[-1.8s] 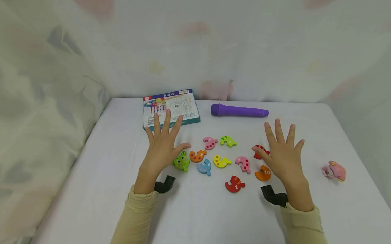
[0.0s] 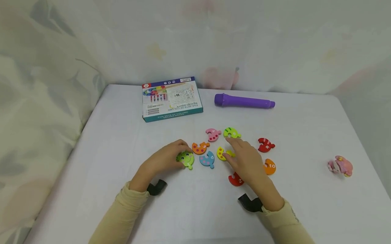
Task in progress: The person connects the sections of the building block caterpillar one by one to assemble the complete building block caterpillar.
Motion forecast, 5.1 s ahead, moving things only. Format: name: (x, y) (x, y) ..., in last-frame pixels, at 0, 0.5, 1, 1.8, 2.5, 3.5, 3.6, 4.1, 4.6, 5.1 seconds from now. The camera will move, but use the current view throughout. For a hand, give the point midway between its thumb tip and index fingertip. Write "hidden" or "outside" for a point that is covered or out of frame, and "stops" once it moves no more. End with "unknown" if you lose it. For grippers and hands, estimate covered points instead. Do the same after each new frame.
red number 2 block: (236, 179) (236, 179) (235, 179) (195, 176) stops
orange dotted number 3 block: (200, 148) (200, 148) (200, 148) (200, 148) (200, 148) (199, 148) (199, 148) (203, 149) (210, 178) (208, 180)
right hand: (221, 149) (241, 156) (227, 181) (189, 177) (188, 178) (196, 149) (196, 149) (198, 150) (205, 179) (203, 181)

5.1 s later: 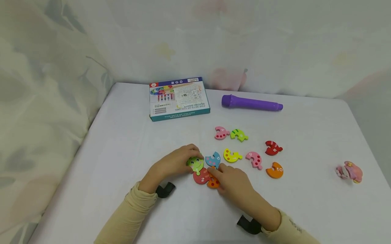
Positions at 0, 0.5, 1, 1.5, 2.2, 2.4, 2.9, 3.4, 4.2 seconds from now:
pink dotted number 4 block: (222, 133) (222, 133) (222, 133) (221, 134) (220, 153) (222, 174) (218, 165) (217, 163) (219, 170)
right hand: (209, 182) (207, 183) (227, 168) (220, 138) (211, 155) (213, 174) (210, 166) (207, 162) (210, 172)

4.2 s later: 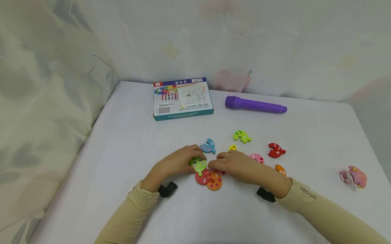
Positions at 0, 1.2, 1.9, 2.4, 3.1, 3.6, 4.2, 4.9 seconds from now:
green striped number 5 block: (242, 136) (242, 136) (241, 137) (238, 138) (223, 158) stops
right hand: (212, 173) (218, 154) (236, 141) (230, 141) (216, 160) (213, 162) (209, 149) (205, 145)

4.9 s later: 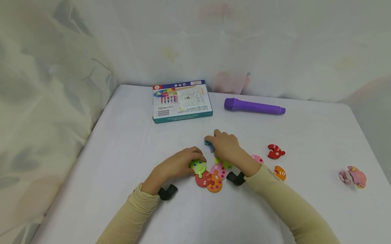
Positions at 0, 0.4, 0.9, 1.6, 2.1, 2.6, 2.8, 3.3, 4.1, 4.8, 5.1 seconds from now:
blue number 6 block: (210, 145) (214, 145) (237, 163) (234, 166) stops
yellow dotted number 7 block: (237, 151) (237, 151) (237, 151) (237, 151) (237, 151) (234, 147) (238, 148) (243, 152) (245, 171) stops
right hand: (205, 146) (209, 147) (229, 164) (226, 167) (245, 155) (227, 150) (228, 152) (235, 152) (238, 170) (265, 169) (275, 173)

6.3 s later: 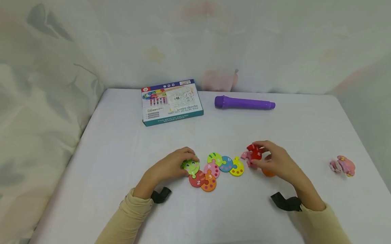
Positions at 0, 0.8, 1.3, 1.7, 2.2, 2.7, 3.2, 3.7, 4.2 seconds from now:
red striped number 8 block: (255, 152) (240, 156) stops
pink dotted number 9 block: (247, 158) (247, 158) (247, 158) (250, 152) (254, 146) (243, 146) stops
right hand: (249, 155) (235, 158) (233, 160) (240, 152) (248, 149) (238, 148) (236, 149) (246, 151) (262, 170)

